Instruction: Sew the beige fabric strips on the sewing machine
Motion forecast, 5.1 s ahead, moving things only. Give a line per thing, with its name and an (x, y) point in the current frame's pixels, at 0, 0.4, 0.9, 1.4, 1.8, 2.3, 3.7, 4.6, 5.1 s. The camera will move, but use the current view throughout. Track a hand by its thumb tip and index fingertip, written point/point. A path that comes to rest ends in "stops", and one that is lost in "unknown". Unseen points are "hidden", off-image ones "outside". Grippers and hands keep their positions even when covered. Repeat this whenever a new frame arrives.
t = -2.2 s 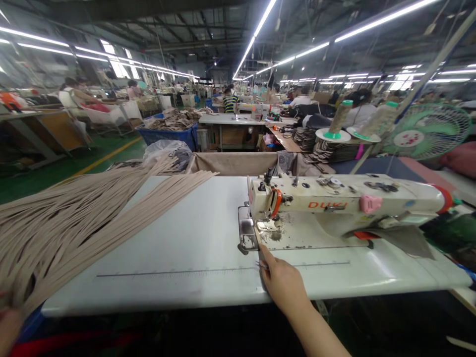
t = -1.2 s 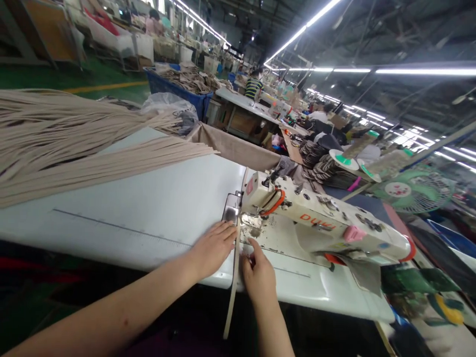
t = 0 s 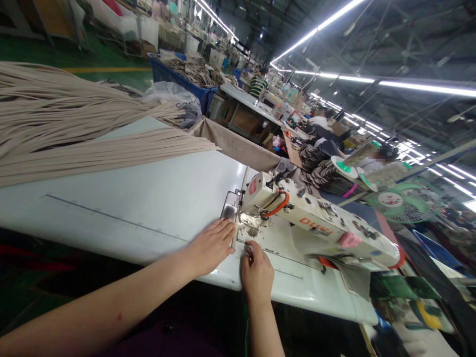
beige fabric strip: (236, 228) (237, 221) (238, 214) (237, 209) (238, 197) (240, 180) (214, 216) (203, 204) (217, 259)
small metal thread snips: (248, 253) (248, 253) (247, 253) (247, 254) (246, 254) (247, 254) (246, 254) (322, 344) hidden
left hand: (235, 248)/(238, 228) (235, 248)/(238, 228) (234, 236)/(239, 220) (234, 229)/(239, 219) (235, 208)/(242, 207) (236, 211)/(237, 208) (231, 239)/(237, 229) (234, 255)/(232, 245) (229, 250)/(229, 240)
right hand: (250, 254)/(248, 242) (250, 255)/(248, 242) (250, 258)/(248, 243) (250, 258)/(248, 243) (250, 259)/(248, 245) (251, 259)/(248, 246) (251, 259)/(248, 248) (340, 353)/(321, 339) outside

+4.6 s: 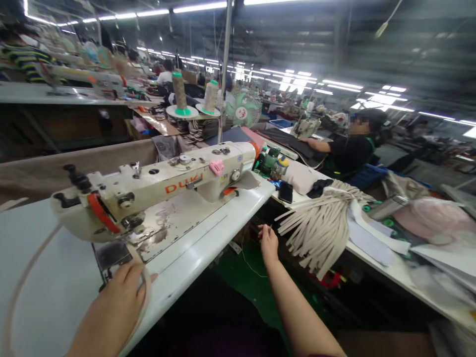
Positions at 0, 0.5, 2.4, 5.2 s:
beige fabric strip: (15, 307) (144, 295) (151, 292) (125, 238)
beige fabric strip: hidden hidden (273, 236) (179, 233)
small metal thread snips: (260, 230) hidden (272, 242) hidden
left hand: (149, 276)/(147, 268) (148, 274)/(144, 266) (149, 271)/(145, 262) (134, 268)/(143, 249)
right hand: (266, 223)/(259, 228) (288, 224)/(288, 228) (264, 233)/(259, 240) (181, 246)/(185, 239)

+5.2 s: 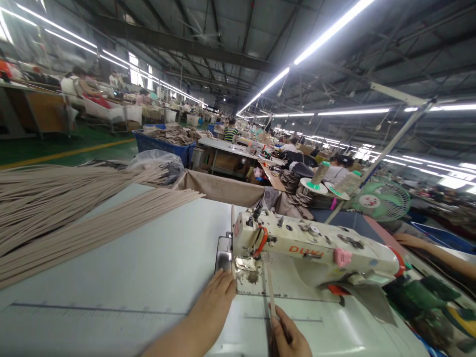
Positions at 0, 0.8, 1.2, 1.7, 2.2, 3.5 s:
beige fabric strip: (234, 260) (232, 256) (228, 246) hidden hidden (191, 241)
beige fabric strip: (271, 296) (271, 311) (250, 316) (238, 304) (237, 302) (236, 280)
small metal thread snips: hidden hidden (264, 343) (247, 324) (243, 320) (215, 290)
left hand: (227, 291)/(238, 281) (228, 286)/(236, 274) (223, 262)/(229, 252) unknown
right hand: (271, 314)/(269, 305) (271, 322)/(268, 309) (254, 329)/(251, 305) (239, 317)/(236, 297) (239, 315)/(236, 294) (219, 285)/(210, 297)

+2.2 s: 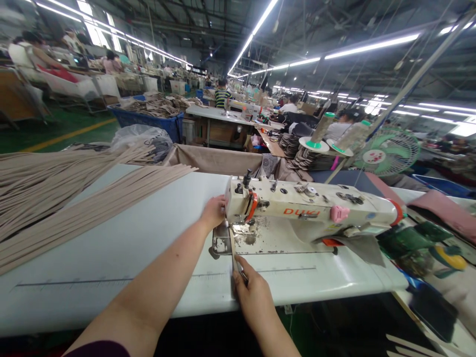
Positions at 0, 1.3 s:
beige fabric strip: (235, 262) (232, 245)
small metal thread snips: (242, 275) (212, 255)
right hand: (237, 271)/(235, 255) (213, 250)/(208, 260)

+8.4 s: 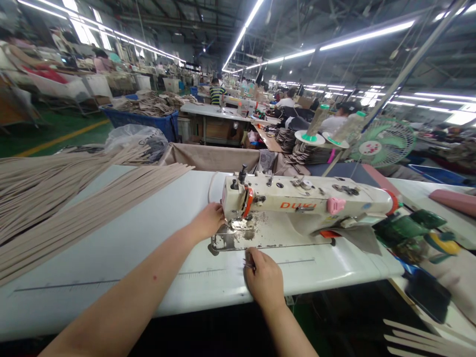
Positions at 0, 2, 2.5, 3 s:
beige fabric strip: (213, 186) (175, 240) (176, 239) (178, 237)
left hand: (227, 218)/(231, 213) (237, 269)/(239, 250) (233, 264)/(238, 250) (230, 259)/(235, 255)

